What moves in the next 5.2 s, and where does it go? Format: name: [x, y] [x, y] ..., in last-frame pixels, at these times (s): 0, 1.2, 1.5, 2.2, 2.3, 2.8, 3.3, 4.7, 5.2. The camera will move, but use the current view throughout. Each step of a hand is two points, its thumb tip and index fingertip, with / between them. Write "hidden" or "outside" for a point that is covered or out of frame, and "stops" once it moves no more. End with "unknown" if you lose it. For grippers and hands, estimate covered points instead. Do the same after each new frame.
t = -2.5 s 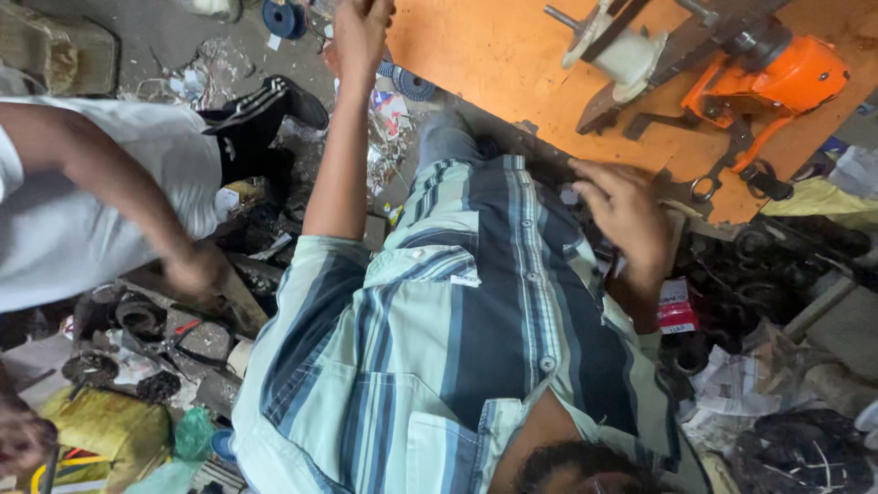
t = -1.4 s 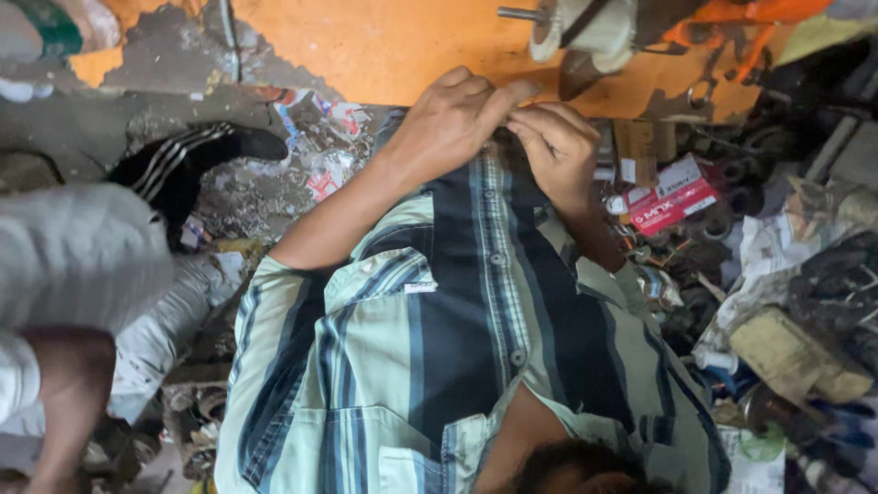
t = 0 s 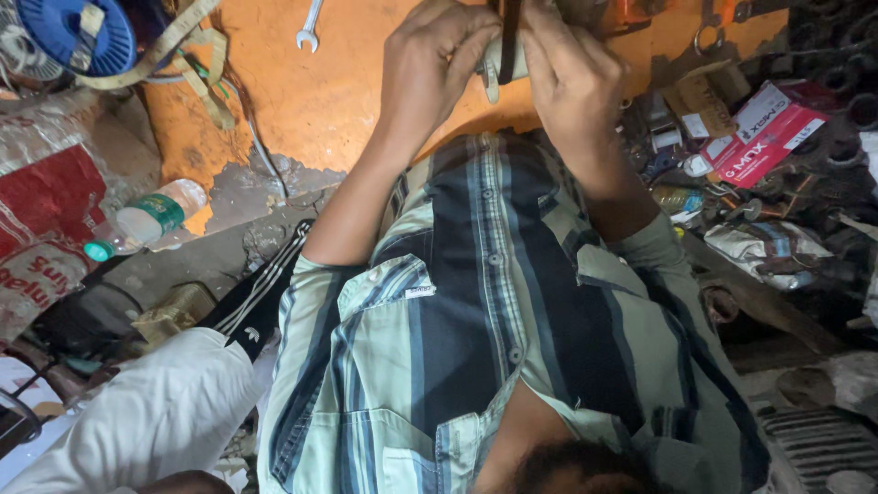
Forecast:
large metal scissors: [711, 25] [711, 25] [711, 25] [711, 25] [711, 25] [711, 25] hidden [521, 146] [510, 137]
left hand: [490, 33]/[486, 20] [500, 67]/[491, 59] [484, 74]/[477, 55] [473, 61]/[470, 50] [474, 62]/[472, 51] [495, 59]/[485, 47] [447, 36]/[456, 57] [451, 63]/[444, 58] [437, 67]/[428, 55]
right hand: [536, 38]/[538, 5] [501, 90]/[501, 82] [520, 65]/[523, 45] [514, 51]/[521, 42] [510, 64]/[515, 51] [520, 72]/[524, 58] [580, 114]/[581, 98] [559, 200]/[555, 192] [538, 197]/[544, 186]

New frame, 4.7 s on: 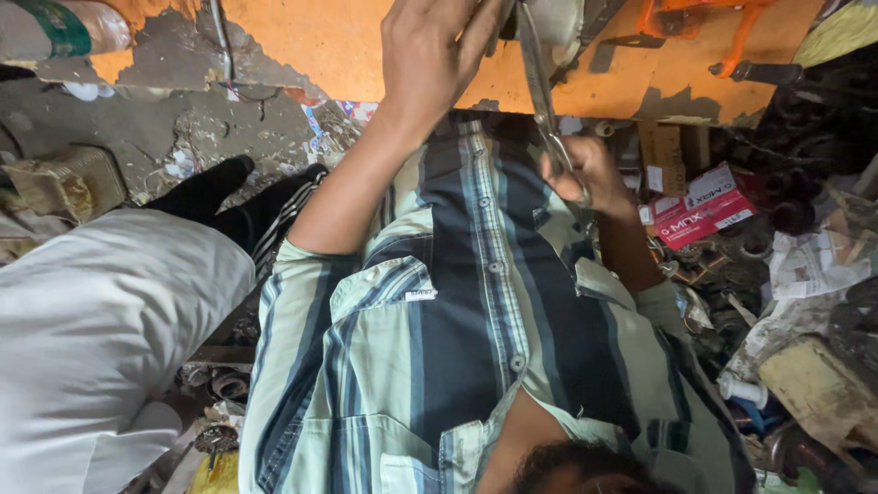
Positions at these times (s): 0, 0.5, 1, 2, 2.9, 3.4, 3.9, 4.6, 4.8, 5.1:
orange hand-crank coil winder: [686, 14] [686, 14] [686, 14] outside outside outside outside outside outside outside
large metal scissors: [551, 130] [541, 115] [705, 103] outside stops
left hand: [495, 5]/outside [473, 3]/outside outside [479, 95]/[488, 86] [456, 69]/[466, 56] [455, 61]/[464, 47] [453, 57]/[462, 43] stops
right hand: [561, 190]/[552, 177] [535, 180]/[543, 168] [687, 143]/[688, 151] [704, 10]/outside outside outside outside outside outside outside

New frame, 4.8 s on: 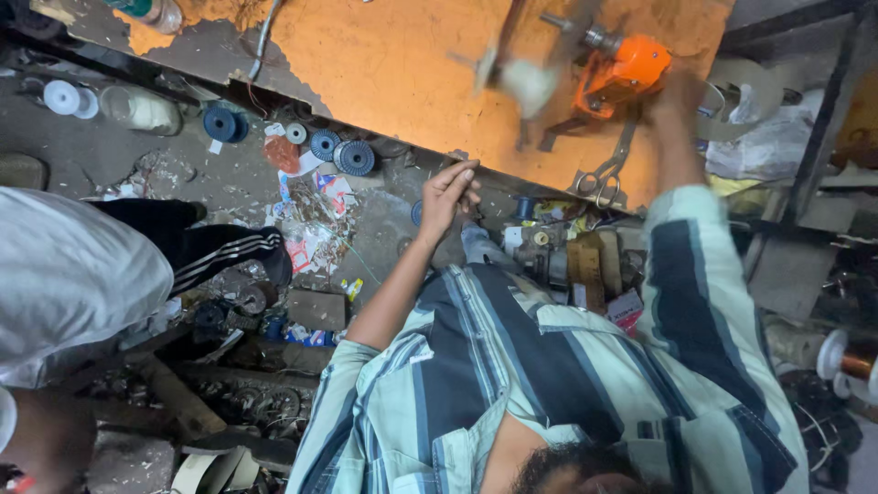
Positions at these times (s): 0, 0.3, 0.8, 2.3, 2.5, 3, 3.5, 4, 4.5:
right hand: [640, 85]/[650, 81] [656, 160]/[662, 144] unknown

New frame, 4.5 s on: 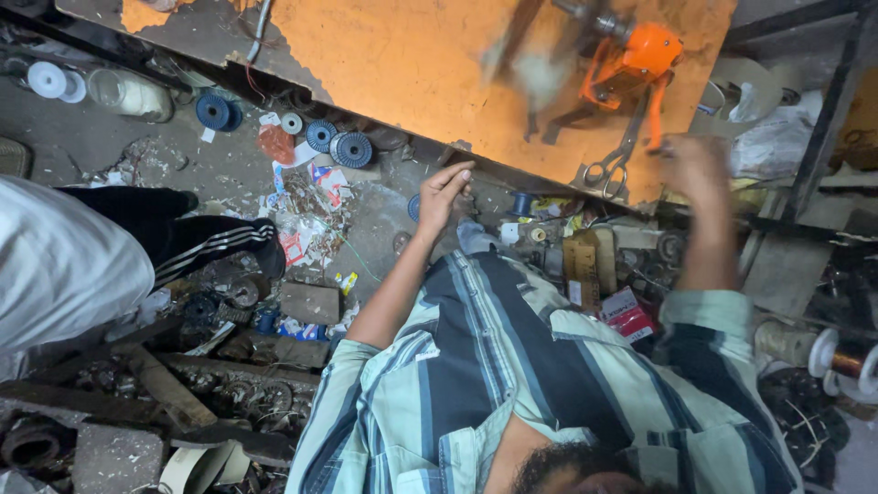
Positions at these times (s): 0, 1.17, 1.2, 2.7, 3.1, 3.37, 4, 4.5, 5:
orange hand-crank coil winder: [639, 59] [635, 62] [635, 60] [639, 65] [640, 58] [641, 67] stops
right hand: [659, 155]/[661, 139] [724, 31]/[726, 13] [707, 40]/[710, 23] [737, 56]/[740, 39] [639, 141]/[644, 133] [737, 121]/[735, 95] [653, 166]/[658, 152] [677, 64]/[681, 50] [738, 109]/[732, 93]

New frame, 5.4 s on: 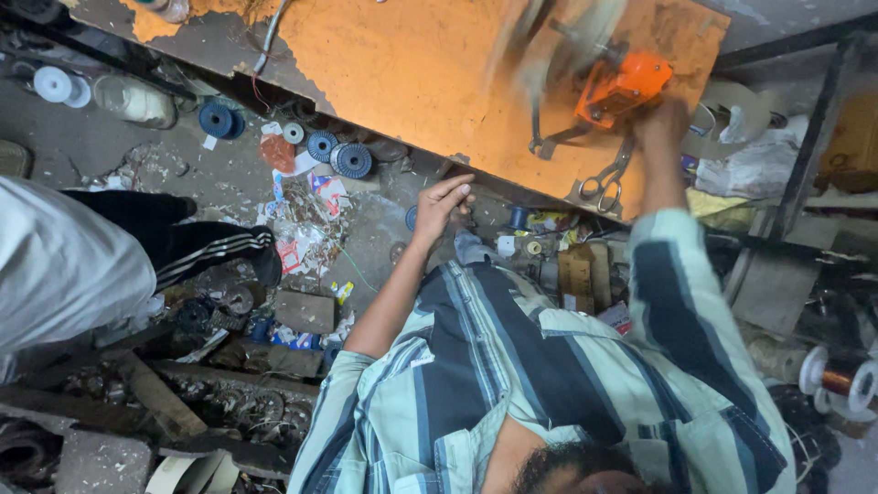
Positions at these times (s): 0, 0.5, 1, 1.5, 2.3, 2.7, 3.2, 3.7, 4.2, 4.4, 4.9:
right hand: [643, 111]/[650, 103] [734, 99]/[731, 81] [644, 170]/[643, 154] [690, 62]/[692, 49] [685, 68]/[694, 47] [659, 182]/[656, 165] [651, 89]/[657, 79] [722, 120]/[725, 102] [632, 145]/[638, 139] [687, 167]/[681, 153] [643, 97]/[649, 96]

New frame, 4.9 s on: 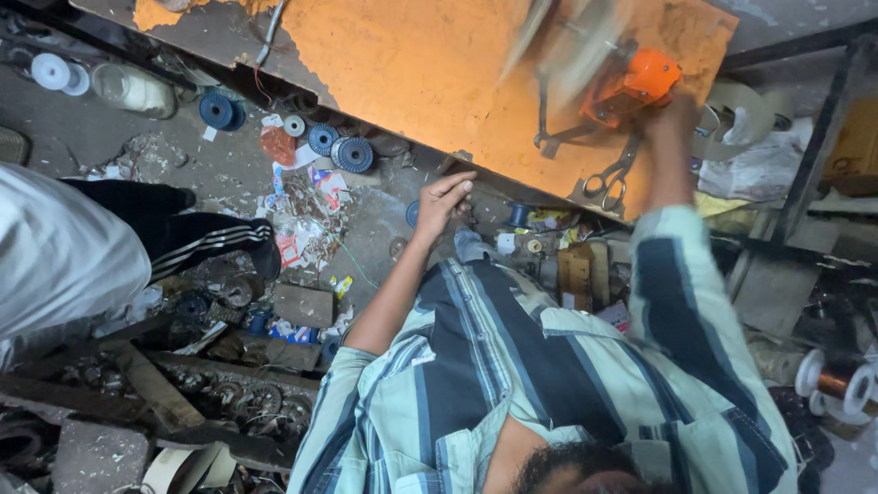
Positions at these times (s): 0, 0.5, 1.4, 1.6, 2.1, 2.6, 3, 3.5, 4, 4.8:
orange hand-crank coil winder: [638, 82] [637, 92] [636, 98] [636, 92] [640, 88] [641, 91] [652, 98] [628, 117] [671, 167] [671, 167]
left hand: [468, 186]/[472, 175] [470, 188]/[474, 177] [471, 188]/[476, 178] [471, 186]/[476, 176] [473, 182]/[480, 171] [472, 179]/[480, 168] [478, 174]/[486, 167] [479, 177]/[487, 170] [481, 212]/[490, 207] [492, 156]/[482, 82]
right hand: [644, 97]/[649, 96] [736, 101]/[735, 89] [738, 97]/[737, 72] [668, 86]/[675, 77] [672, 157]/[690, 148] [697, 80]/[703, 65] [649, 170]/[651, 149] [662, 188]/[668, 165] [518, 192]/[521, 169] [482, 233]/[471, 222]

